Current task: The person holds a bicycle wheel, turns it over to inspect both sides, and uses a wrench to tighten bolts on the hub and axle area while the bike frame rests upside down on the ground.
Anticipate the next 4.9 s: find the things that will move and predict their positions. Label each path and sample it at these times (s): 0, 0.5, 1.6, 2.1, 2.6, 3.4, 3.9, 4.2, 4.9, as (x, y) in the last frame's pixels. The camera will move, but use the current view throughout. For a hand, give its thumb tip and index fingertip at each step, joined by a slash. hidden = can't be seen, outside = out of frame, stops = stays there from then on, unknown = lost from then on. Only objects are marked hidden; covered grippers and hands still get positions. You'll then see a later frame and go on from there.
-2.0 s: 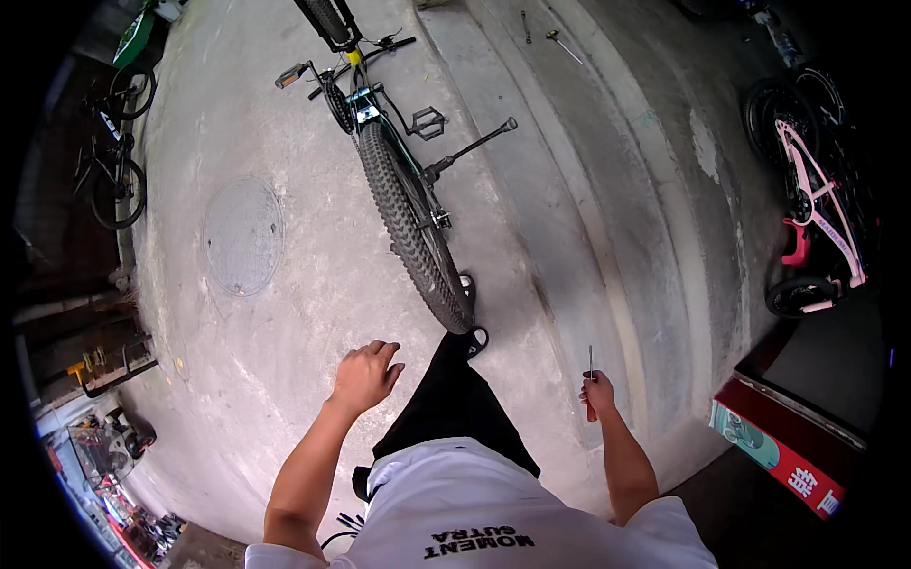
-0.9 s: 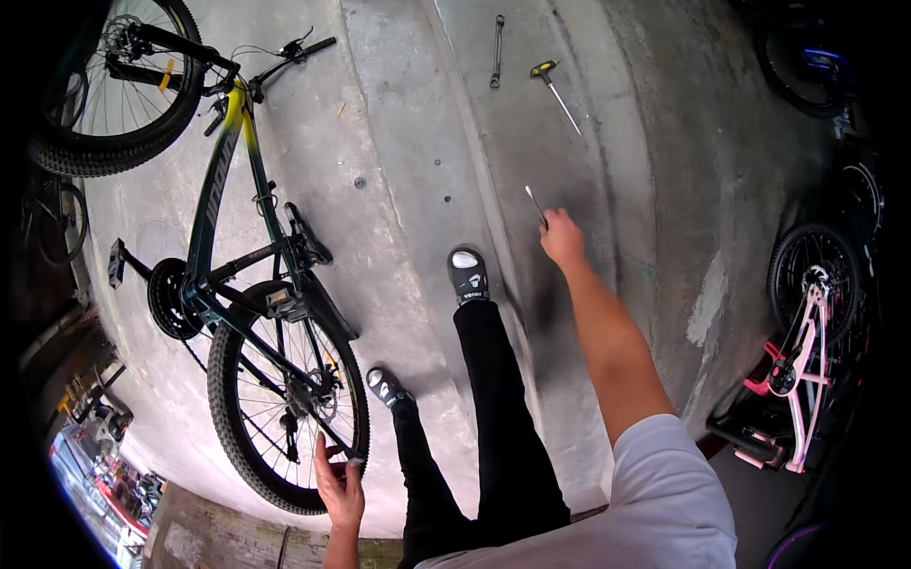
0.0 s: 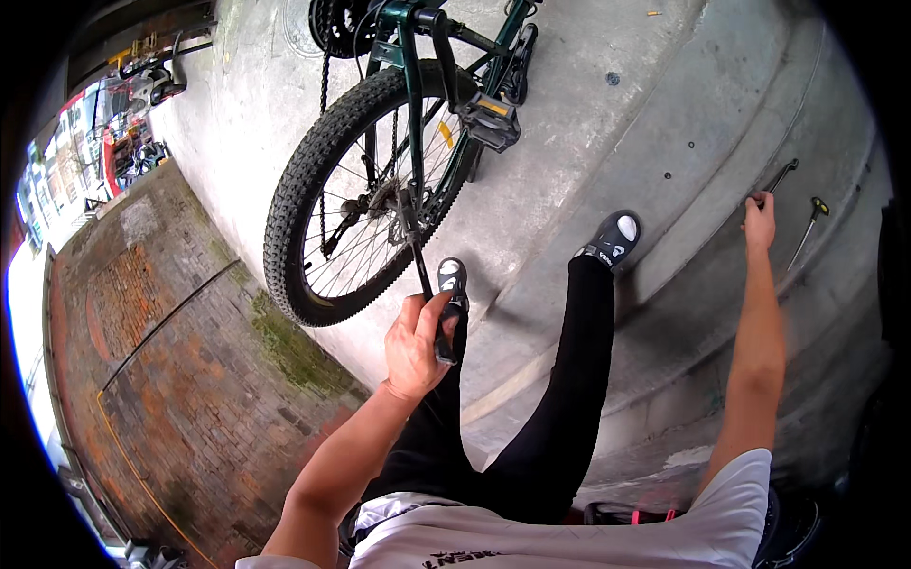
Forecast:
dark double-ended ring wrench: (772, 186) (431, 319) (280, 297) (270, 309) (272, 307) stops
bicycle rear wheel with knobby tire: (373, 199) (373, 199) (357, 209) (353, 216) (347, 222) (337, 233) (333, 242) (328, 245) (316, 254)
left hand: (443, 319)/(446, 295) (407, 361)/(401, 329) (292, 265)/(293, 259) stops
right hand: (747, 200)/(752, 197) (491, 338)/(492, 325) (465, 223)/(459, 207) (469, 226)/(464, 209) (475, 218)/(470, 208) (462, 192)/(458, 203) (463, 191)/(456, 208) (463, 190)/(466, 194) (467, 187)/(466, 190)

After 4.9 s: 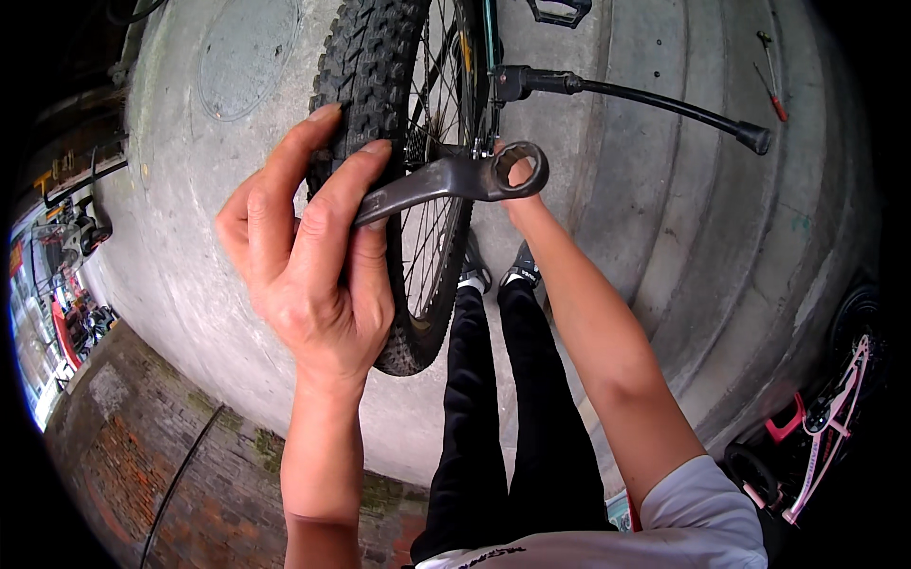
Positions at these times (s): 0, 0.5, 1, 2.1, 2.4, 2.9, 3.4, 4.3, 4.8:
dark double-ended ring wrench: (374, 206) (383, 215) (407, 320) (520, 184) (509, 192) (552, 202) (525, 221) (502, 203) (516, 210)
bicycle rear wheel with knobby tire: (413, 147) (415, 151) (414, 159) (430, 98) (437, 106) (438, 108) (475, 145) (458, 130) (465, 136)
left hand: (362, 207)/(376, 155) (371, 216)/(382, 162) (382, 308)/(378, 245) (457, 107)/(403, 16) (468, 107)/(409, 16) (459, 109)/(411, 23) (444, 80)/(379, 4) (413, 81)/(380, 11) (421, 26)/outside
right hand: (495, 146)/(487, 162) (496, 154)/(498, 161) (525, 198)/(502, 194) (514, 184)/(514, 188) (504, 192)/(511, 192) (538, 202)/(547, 195) (529, 212)/(522, 208) (514, 168)/(499, 185) (508, 172)/(500, 178)

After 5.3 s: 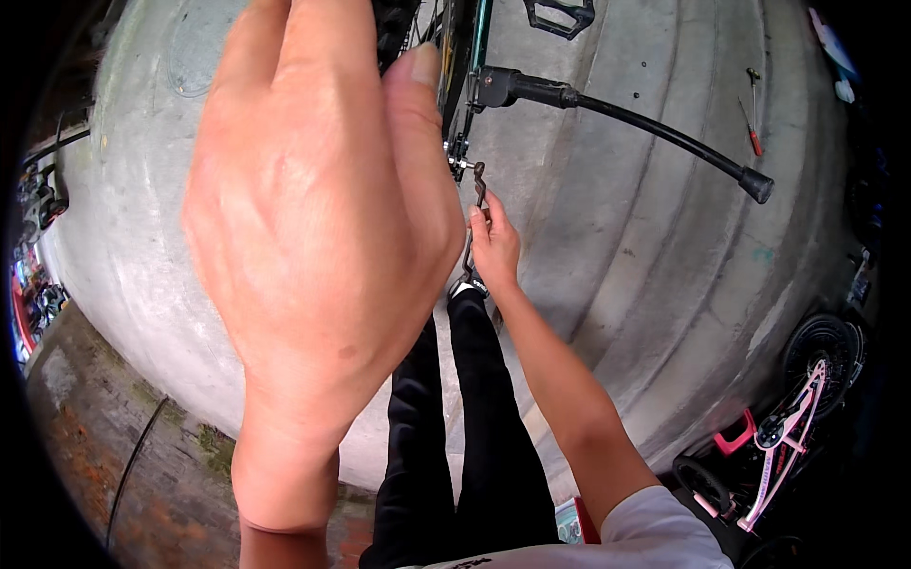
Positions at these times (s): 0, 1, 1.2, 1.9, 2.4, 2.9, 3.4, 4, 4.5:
dark double-ended ring wrench: (477, 216) (473, 214) (466, 203) (466, 204) (461, 221) (460, 230) (452, 235) (538, 313) (372, 497)
bicycle rear wheel with knobby tire: (444, 135) hidden hidden hidden (436, 152) (428, 156) (417, 158) (380, 179) (335, 155)
right hand: (476, 210)/(483, 193) (469, 202)/(469, 206) (464, 194)/(470, 197) (466, 192)/(468, 190) (464, 192)/(463, 205) (464, 193)/(461, 212) (460, 190)/(452, 216) (546, 289)/(539, 302) (371, 547)/(394, 463)

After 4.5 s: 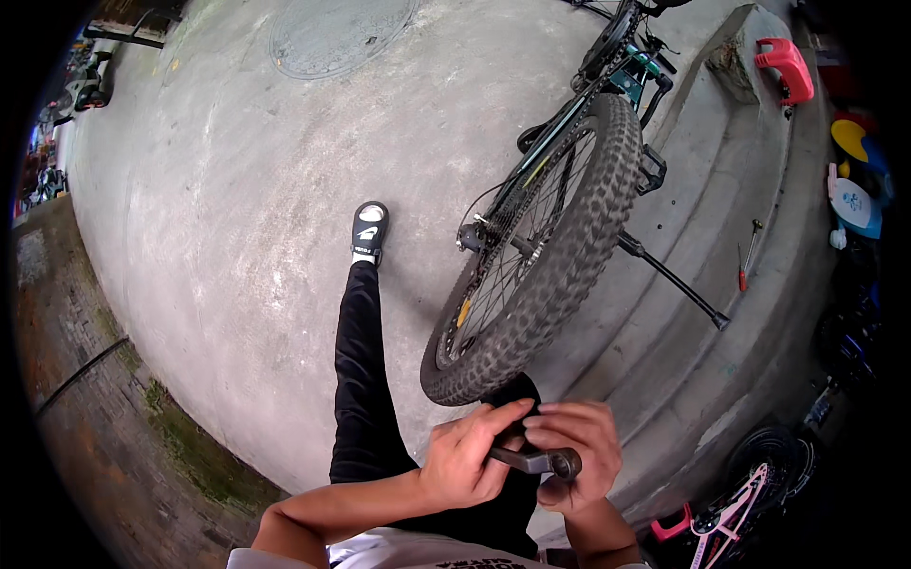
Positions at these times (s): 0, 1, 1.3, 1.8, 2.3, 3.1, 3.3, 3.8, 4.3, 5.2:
dark double-ended ring wrench: (512, 458) (465, 221) (454, 203) (451, 199) (431, 234) (460, 256) (484, 225) (495, 204) (510, 214) (423, 276)
bicycle rear wheel with knobby tire: (534, 249) (530, 233) (534, 229) (530, 229) (529, 229) (524, 225) (518, 224) (510, 223) (535, 218) (537, 229)
left hand: (516, 440)/(522, 399) (473, 220)/(472, 237) (476, 198)/(484, 218) (477, 196)/(485, 223) (438, 219)/(439, 225) (465, 246)/(460, 268) (478, 220)/(476, 214) (491, 201)/(498, 179) (510, 235)/(505, 206) (415, 289)/(420, 270)
right hand: (528, 482)/(551, 426) (517, 384)/(616, 390) (524, 374)/(625, 382) (524, 374)/(638, 394) (524, 371)/(638, 393) (526, 363)/(637, 379) (532, 368)/(626, 364) (532, 359)/(626, 362) (529, 364)/(628, 367) (526, 370)/(628, 376)

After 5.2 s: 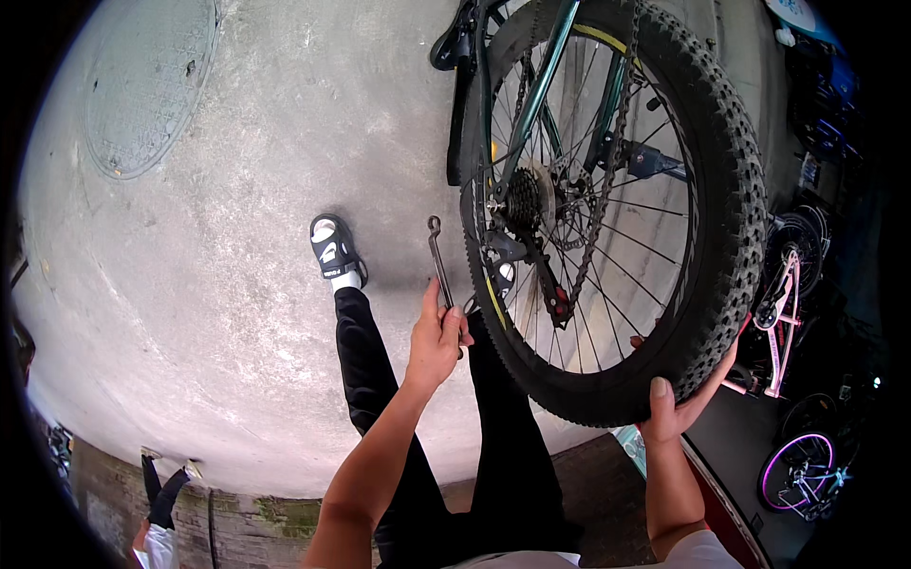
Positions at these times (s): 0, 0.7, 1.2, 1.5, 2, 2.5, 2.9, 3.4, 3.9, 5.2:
dark double-ended ring wrench: (446, 287) (460, 258) (456, 236) (457, 148) (510, 243) (460, 275) (450, 251) (474, 125) (515, 270) (425, 191)
bicycle rear wheel with knobby tire: (591, 211) (617, 247) (618, 240) (614, 233) (629, 247) (615, 238) (619, 227) (620, 230) (623, 236) (626, 240)
left hand: (451, 308)/(436, 280) (466, 281)/(455, 252) (452, 243)/(452, 232) (451, 121)/(454, 102) (519, 240)/(518, 216) (467, 318)/(454, 281) (452, 262)/(445, 251) (475, 85)/(472, 75) (521, 302)/(520, 287) (420, 206)/(425, 193)
right hand: (662, 379)/(730, 323) (645, 379)/(723, 313) (647, 380)/(727, 315) (654, 386)/(725, 320) (643, 380)/(729, 313) (649, 386)/(729, 319) (654, 388)/(730, 323) (656, 380)/(733, 307) (657, 376)/(731, 300) (648, 388)/(734, 310)

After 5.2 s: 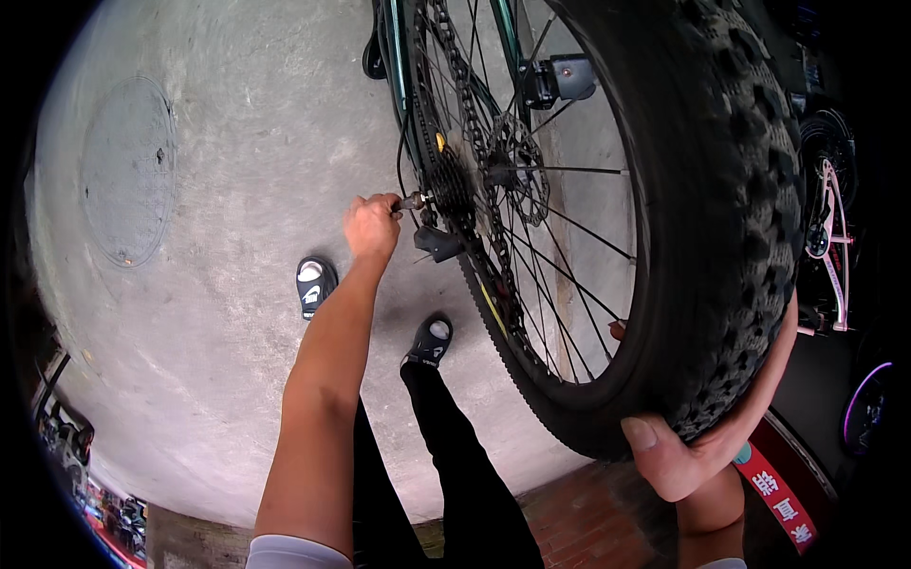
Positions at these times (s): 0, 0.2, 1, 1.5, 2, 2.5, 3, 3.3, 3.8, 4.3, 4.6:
dark double-ended ring wrench: (401, 205) (410, 199) (430, 272) (440, 271) (426, 222) (435, 265) (440, 264) (435, 261) (432, 249) (404, 246) (425, 263)
bicycle rear wheel with knobby tire: (569, 188) (578, 187) (568, 195) (569, 197) (573, 202) (561, 210) (565, 214) (564, 223) (562, 210) (576, 232) (591, 254)
left hand: (400, 221)/(402, 206) (400, 205)/(407, 192) (453, 288)/(444, 296) (456, 295)/(447, 290) (422, 239)/(416, 226) (452, 286)/(446, 288) (458, 275)/(453, 284) (442, 252)/(454, 281) (437, 246)/(440, 264) (421, 242)/(427, 266) (438, 263)/(438, 288)
right hand: (648, 413)/(779, 253) (652, 409)/(778, 254) (648, 403)/(774, 253) (644, 404)/(773, 256) (650, 396)/(770, 246) (649, 392)/(775, 246) (648, 392)/(766, 238) (641, 393)/(751, 216) (646, 392)/(765, 226) (646, 390)/(764, 221) (630, 393)/(751, 230)

